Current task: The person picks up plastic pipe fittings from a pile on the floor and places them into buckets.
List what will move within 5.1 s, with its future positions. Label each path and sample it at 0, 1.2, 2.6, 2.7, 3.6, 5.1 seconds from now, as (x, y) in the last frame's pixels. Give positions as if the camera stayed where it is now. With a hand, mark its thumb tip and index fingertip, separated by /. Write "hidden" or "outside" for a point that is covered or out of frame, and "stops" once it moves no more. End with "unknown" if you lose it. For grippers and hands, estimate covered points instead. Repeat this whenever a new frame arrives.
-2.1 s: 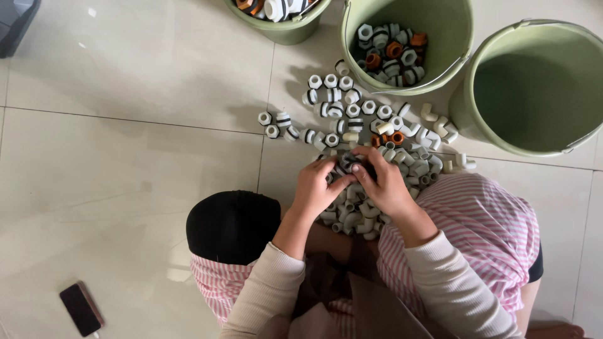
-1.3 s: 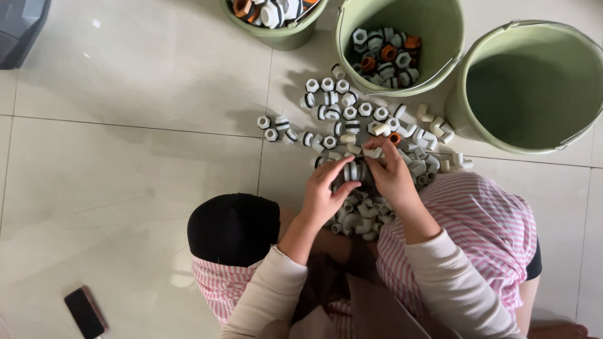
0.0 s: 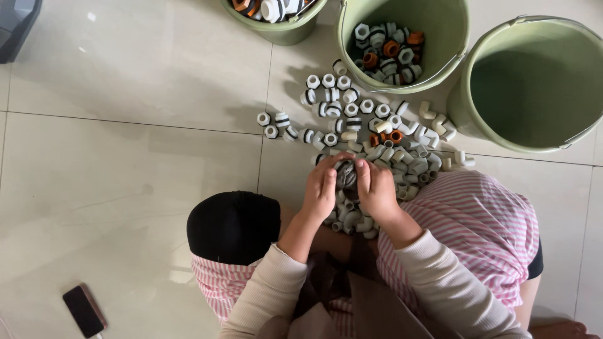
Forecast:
dark grey-brown cloth: (349, 177) (363, 172) (350, 174) (353, 176) (346, 212) (350, 173)
white threaded fitting with black rings: (345, 173) (351, 169) (340, 169) (342, 169) (342, 200) (342, 166)
left hand: (330, 168)/(352, 155) (355, 174)/(355, 152) (344, 168)/(347, 152) (345, 167)/(346, 151) (347, 205)/(349, 189) (336, 159)/(351, 151)
right hand: (361, 158)/(358, 180) (370, 151)/(365, 156) (364, 157)/(362, 146) (369, 155)/(361, 153) (351, 195)/(362, 182) (351, 162)/(355, 150)

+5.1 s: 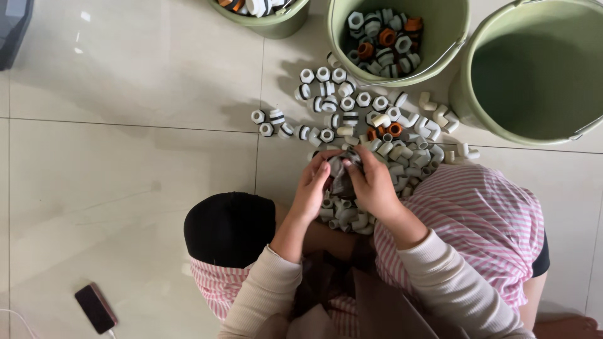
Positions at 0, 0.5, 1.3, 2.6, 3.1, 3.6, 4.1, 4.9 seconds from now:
dark grey-brown cloth: (343, 173) (340, 167) (363, 167) (340, 176) (350, 171) (343, 168) (337, 166) (348, 183)
white threaded fitting with black rings: (335, 167) (334, 165) (371, 54) hidden hidden hidden hidden hidden
white threaded fitting with black rings: (327, 136) (327, 136) hidden (326, 162) (338, 148) (332, 147) (331, 155) (331, 161)
left hand: (327, 160)/(343, 150) (324, 160)/(334, 158) (363, 95)/(336, 74) (331, 161)/(329, 157) (346, 151)/(340, 142) (335, 146)/(335, 140) (325, 143)/(328, 135) (324, 159)/(337, 151)
right hand: (344, 162)/(349, 149) (336, 170)/(342, 152) (396, 142)/(382, 142) (338, 176)/(361, 143) (354, 131)/(356, 124) (345, 136)/(350, 128) (333, 161)/(344, 136) (332, 156)/(329, 160)

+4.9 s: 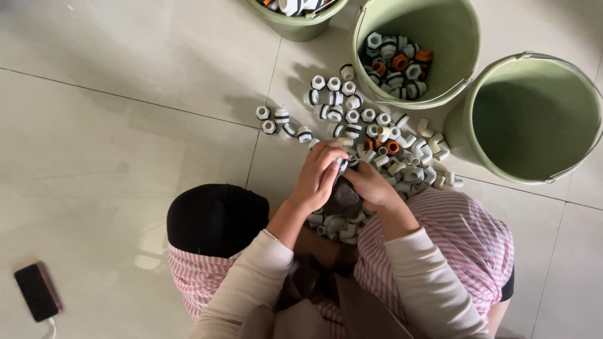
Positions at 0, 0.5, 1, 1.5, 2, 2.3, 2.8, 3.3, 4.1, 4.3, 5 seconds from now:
dark grey-brown cloth: (346, 189) (338, 182) (340, 183) (342, 180) (343, 172) (342, 176) (341, 173) (348, 180) (362, 152) (365, 142) (343, 150)
white threaded fitting with black rings: (340, 165) (335, 162) (338, 163) (339, 160) (340, 157) (340, 156) (337, 156) (348, 150) (333, 147) (329, 146) (323, 157)
left hand: (335, 162)/(347, 156) (330, 148)/(331, 159) (331, 155)/(333, 149) (333, 154)/(339, 145) (335, 147)/(346, 140) (337, 157)/(347, 139) (342, 150)/(339, 152) (347, 153)/(354, 138) (325, 136)/(340, 137) (323, 139)/(336, 144) (319, 135)/(318, 137)
right hand: (336, 161)/(329, 165) (344, 173)/(347, 160) (343, 167)/(340, 171) (347, 168)/(342, 162) (346, 166)/(348, 155) (344, 170)/(339, 169) (347, 164)/(344, 157) (348, 155)/(339, 156) (366, 145)/(365, 135) (368, 145)/(371, 125) (338, 161)/(334, 153)

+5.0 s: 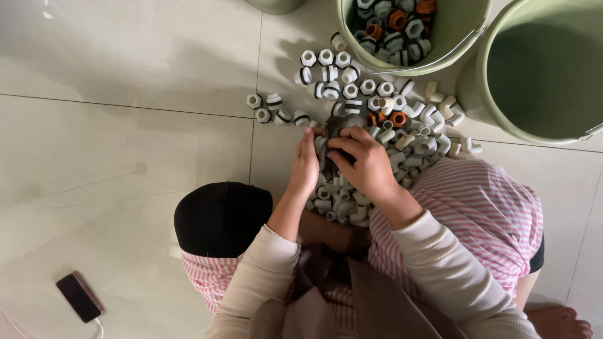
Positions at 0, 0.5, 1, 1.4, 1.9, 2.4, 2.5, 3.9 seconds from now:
dark grey-brown cloth: (339, 135) (350, 142) (352, 143) (344, 146) (353, 144) (361, 144) (359, 144) (354, 144)
white threaded fitting with black rings: (320, 144) (338, 140) (338, 132) (332, 137) (339, 131) (342, 130) (341, 129) (342, 144)
left hand: (310, 122)/(314, 121) (340, 150)/(339, 127) (337, 142)/(330, 123) (319, 131)/(332, 120) (345, 141)/(322, 108) (339, 141)/(333, 119) (338, 138)/(332, 117) (357, 156)/(350, 133)
right hand: (335, 147)/(330, 139) (354, 132)/(348, 138) (356, 130)/(351, 131) (346, 137)/(347, 135) (361, 128)/(355, 129) (354, 135)/(361, 134) (357, 131)/(361, 131) (366, 119)/(368, 152)

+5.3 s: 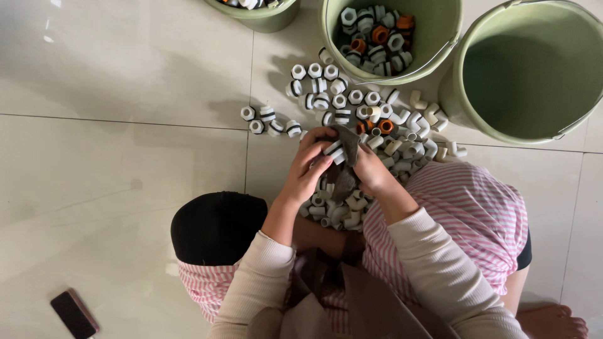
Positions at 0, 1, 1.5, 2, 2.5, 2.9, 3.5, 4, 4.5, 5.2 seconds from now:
dark grey-brown cloth: (346, 157) (344, 148) (354, 136) (371, 132) (354, 138) (342, 142) (349, 148) (345, 149) (337, 135) (339, 143)
white threaded fitting with black rings: (335, 152) (332, 147) (348, 109) (299, 43) (299, 43) (288, 50) hidden hidden hidden hidden
white threaded fitting with black rings: (293, 128) (293, 128) (293, 128) (293, 128) (293, 128) (293, 128) (298, 132) (302, 136) (323, 145) (327, 140)
left hand: (330, 155)/(336, 153) (330, 154)/(335, 149) (344, 150)/(345, 127) (322, 137)/(326, 127) (299, 65)/(295, 42) (299, 63)/(300, 60) (337, 83)/(328, 39) (301, 143)/(304, 123) (330, 155)/(322, 133) (316, 130)/(333, 131)
right hand: (347, 137)/(343, 142) (349, 138)/(356, 164) (352, 134)/(346, 131) (399, 121)/(389, 114) (379, 115)/(355, 116) (361, 121)/(344, 129) (367, 122)/(348, 130) (366, 125)/(352, 129) (333, 145)/(331, 125) (339, 150)/(341, 129)

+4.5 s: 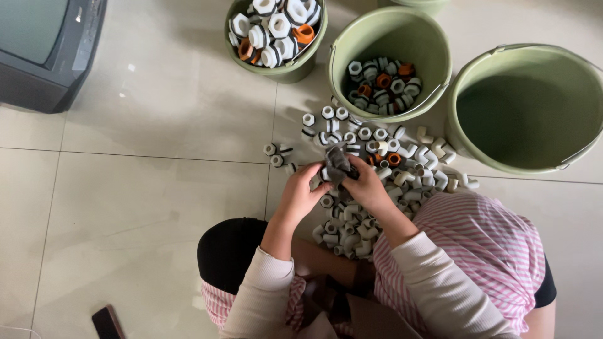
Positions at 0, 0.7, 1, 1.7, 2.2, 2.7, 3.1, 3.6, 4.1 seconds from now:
dark grey-brown cloth: (339, 165) (344, 173) (341, 195) (341, 179) (342, 180) (342, 183) (341, 181) (337, 183) (344, 197)
white threaded fitting with black rings: (326, 173) (330, 168) (332, 163) (330, 163) (331, 165) (331, 171) (328, 171) (327, 174) (335, 193)
left hand: (333, 182)/(326, 163) (322, 161)/(338, 162) (325, 161)/(331, 151) (322, 162)/(333, 146) (329, 163)/(333, 145) (326, 161)/(336, 151) (319, 158)/(332, 152) (319, 160)/(331, 150) (327, 182)/(343, 178)
right hand: (335, 173)/(335, 156) (344, 179)/(345, 160) (338, 164)/(336, 171) (337, 168)/(338, 181) (338, 172)/(338, 182) (342, 180)/(343, 172) (341, 182)/(342, 171) (336, 183)/(338, 181) (346, 201)/(348, 191)

